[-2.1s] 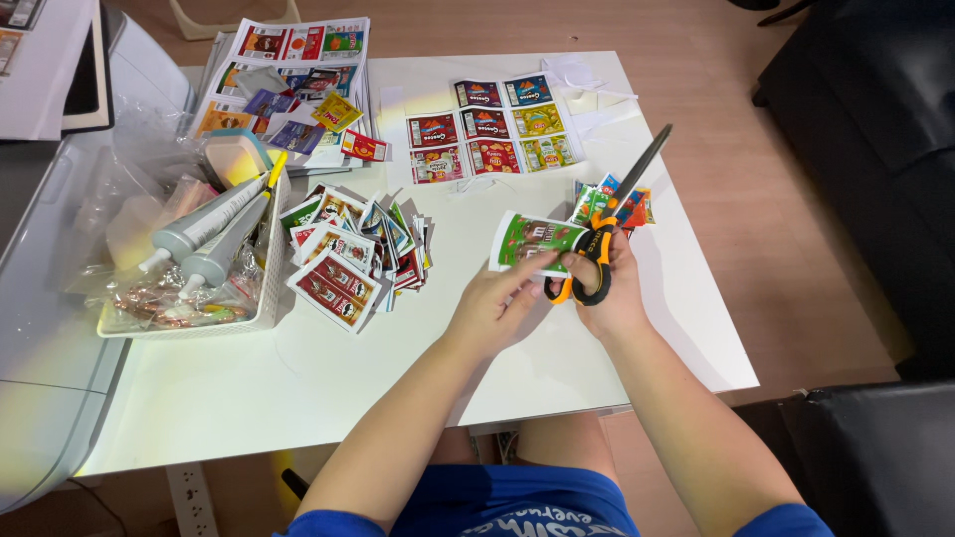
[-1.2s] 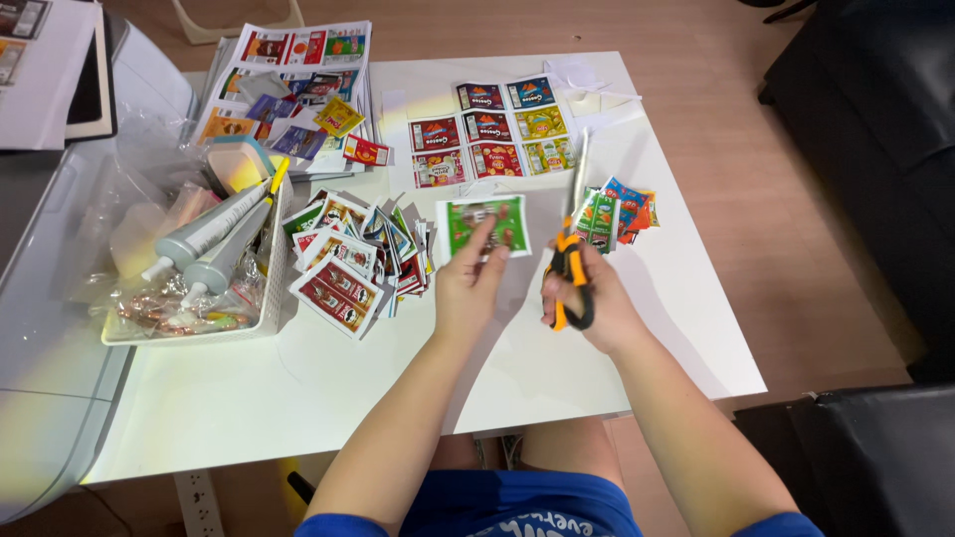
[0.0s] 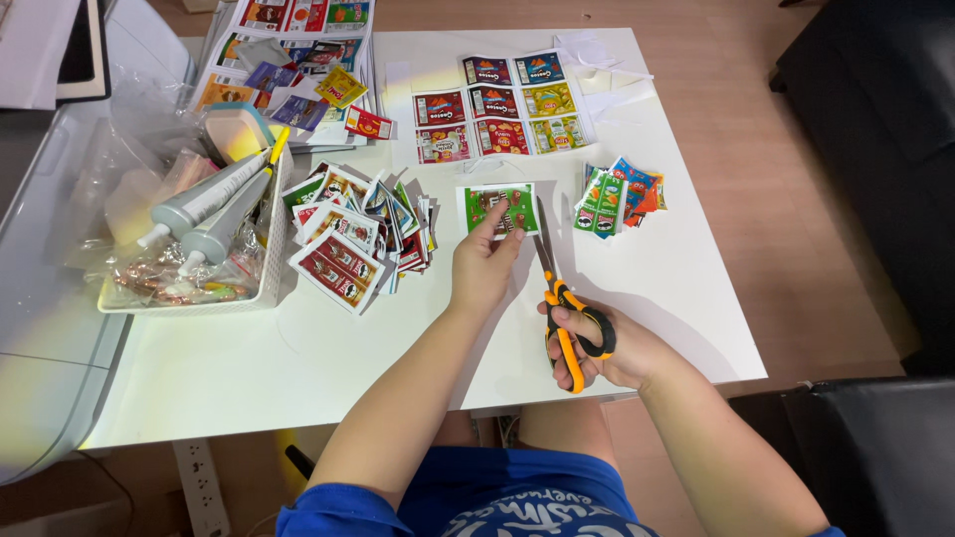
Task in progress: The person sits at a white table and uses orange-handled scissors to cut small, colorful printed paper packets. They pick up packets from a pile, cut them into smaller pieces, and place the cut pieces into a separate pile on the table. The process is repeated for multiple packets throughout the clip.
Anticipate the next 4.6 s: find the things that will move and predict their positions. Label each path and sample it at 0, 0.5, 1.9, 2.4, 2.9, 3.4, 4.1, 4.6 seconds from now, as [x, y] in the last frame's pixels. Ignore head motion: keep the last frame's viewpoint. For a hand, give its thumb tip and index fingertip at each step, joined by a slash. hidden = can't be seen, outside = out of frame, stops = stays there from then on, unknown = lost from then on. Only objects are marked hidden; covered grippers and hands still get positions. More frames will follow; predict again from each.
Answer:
right hand: [549, 306]/[547, 327] [541, 307]/[538, 324] [536, 297]/[537, 320] [535, 298]/[536, 320] [525, 302]/[532, 324] stops

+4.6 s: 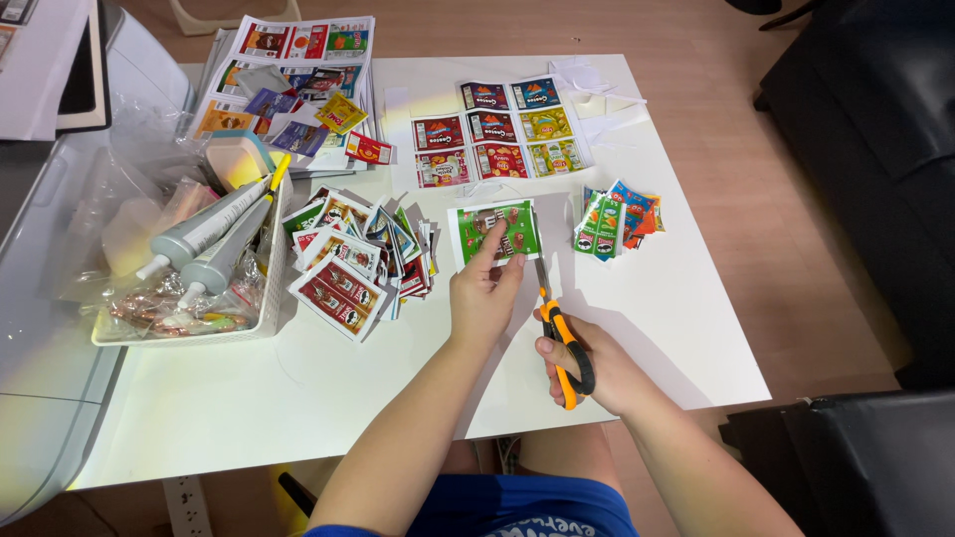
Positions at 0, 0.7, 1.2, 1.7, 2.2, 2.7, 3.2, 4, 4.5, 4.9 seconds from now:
orange and black scissors: [549, 306] [548, 307] [548, 308] [547, 308] [551, 301] [554, 296] [554, 295] [609, 243] [617, 247] [616, 247]
green M&M's printed paper packet: [495, 234] [494, 234] [494, 234] [494, 233] [501, 237] [507, 240] [506, 240] [548, 266] stops
left hand: [514, 263]/[500, 226] [516, 262]/[500, 225] [515, 262]/[499, 226] [513, 264]/[497, 227] [520, 268]/[507, 231] [527, 271]/[516, 232] [528, 271]/[515, 234] [527, 290]/[507, 219] [525, 275]/[524, 228] [555, 302]/[559, 266]
right hand: [526, 333]/[536, 354] [528, 337]/[534, 346] [529, 342]/[537, 340] [529, 348]/[536, 336] [532, 334]/[535, 331] [531, 332]/[537, 321] [533, 330]/[537, 320] [562, 287]/[575, 259] [567, 279]/[583, 256] [564, 286]/[582, 257]

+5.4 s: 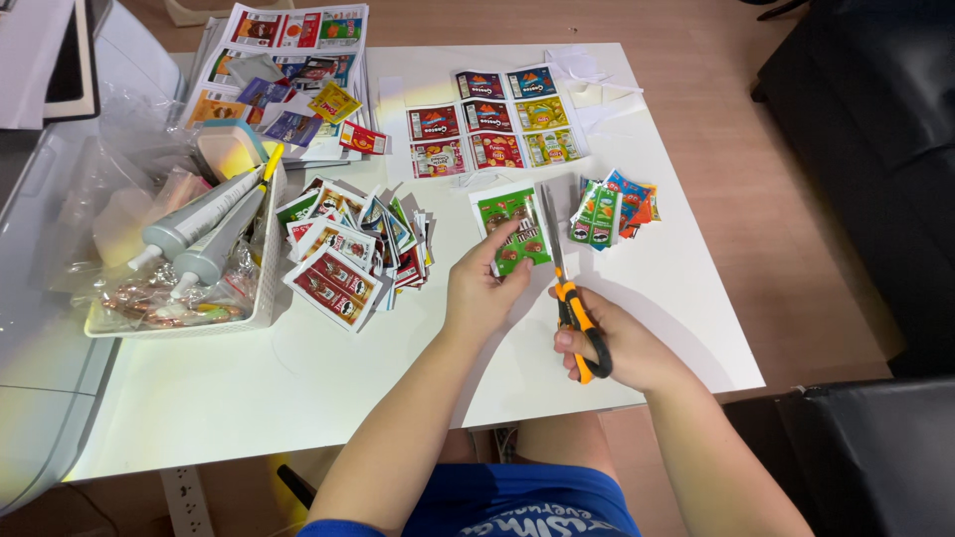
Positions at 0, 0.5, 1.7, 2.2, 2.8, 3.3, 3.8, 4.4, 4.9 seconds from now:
orange and black scissors: [564, 288] [561, 298] [554, 298] [555, 298] [547, 272] [546, 279] [552, 291] stops
green M&M's printed paper packet: [512, 228] [503, 215] [504, 215] [506, 216] [519, 180] [519, 191] [522, 199] stops
left hand: [527, 267]/[517, 224] [518, 251]/[508, 212] [523, 256]/[505, 208] [523, 256]/[507, 208] [521, 221]/[483, 161] [521, 229]/[512, 192] [525, 234]/[525, 212] stops
right hand: [547, 332]/[550, 320] [540, 345]/[548, 324] [532, 334]/[537, 334] [537, 332]/[539, 334] [534, 301]/[524, 285] [526, 308]/[525, 295] [533, 326]/[528, 312] stops

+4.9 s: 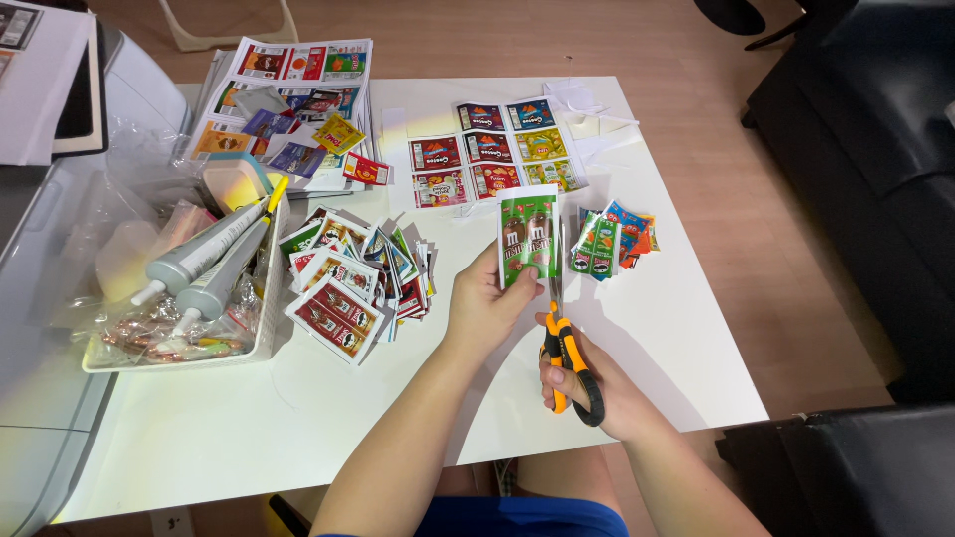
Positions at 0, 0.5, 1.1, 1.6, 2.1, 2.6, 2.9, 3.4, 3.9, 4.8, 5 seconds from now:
green M&M's printed paper packet: [528, 236] [528, 236] [529, 238] [526, 237] [526, 238] [524, 238] [525, 239] [525, 240] [541, 251] stops
left hand: [531, 271]/[531, 251] [531, 272]/[529, 248] [533, 274]/[533, 255] [537, 270]/[537, 256] [534, 270]/[532, 259] [535, 271]/[533, 261] [534, 274]/[533, 262] [533, 276]/[531, 265] [548, 286]/[548, 281] stops
right hand: [536, 362]/[532, 349] [537, 362]/[534, 350] [536, 363]/[534, 347] [543, 378]/[537, 338] [547, 376]/[538, 338] [545, 372]/[537, 337] [547, 371]/[539, 336] [546, 370]/[539, 337] [546, 363]/[542, 326] [547, 354]/[544, 332] [547, 356]/[544, 337]

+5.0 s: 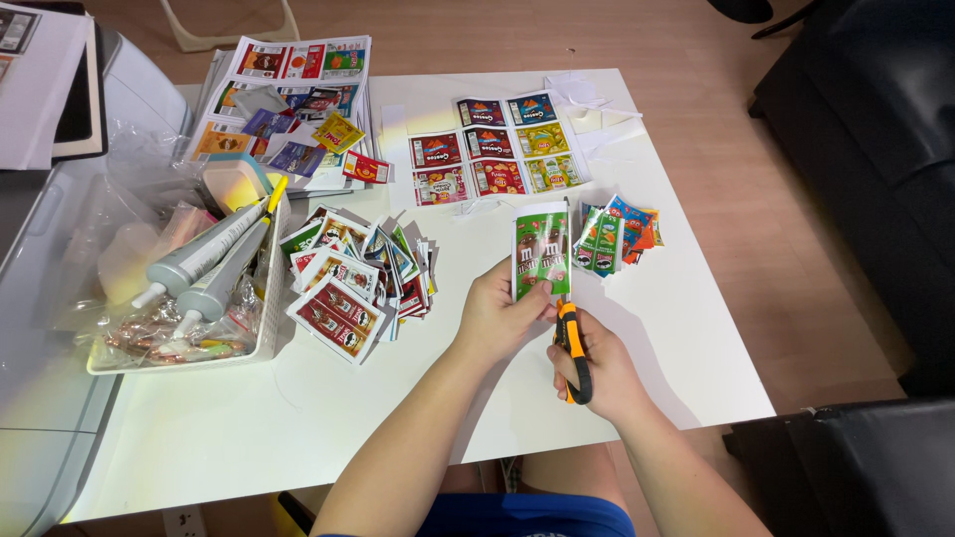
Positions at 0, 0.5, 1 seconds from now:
orange and black scissors: [566, 309] [619, 263] [616, 259]
green M&M's printed paper packet: [542, 251] [539, 291] [539, 281]
left hand: [550, 285]/[551, 282] [516, 314]/[520, 318] [521, 284]/[523, 285]
right hand: [549, 354]/[546, 335] [577, 305]/[587, 281] [569, 297]/[583, 268]

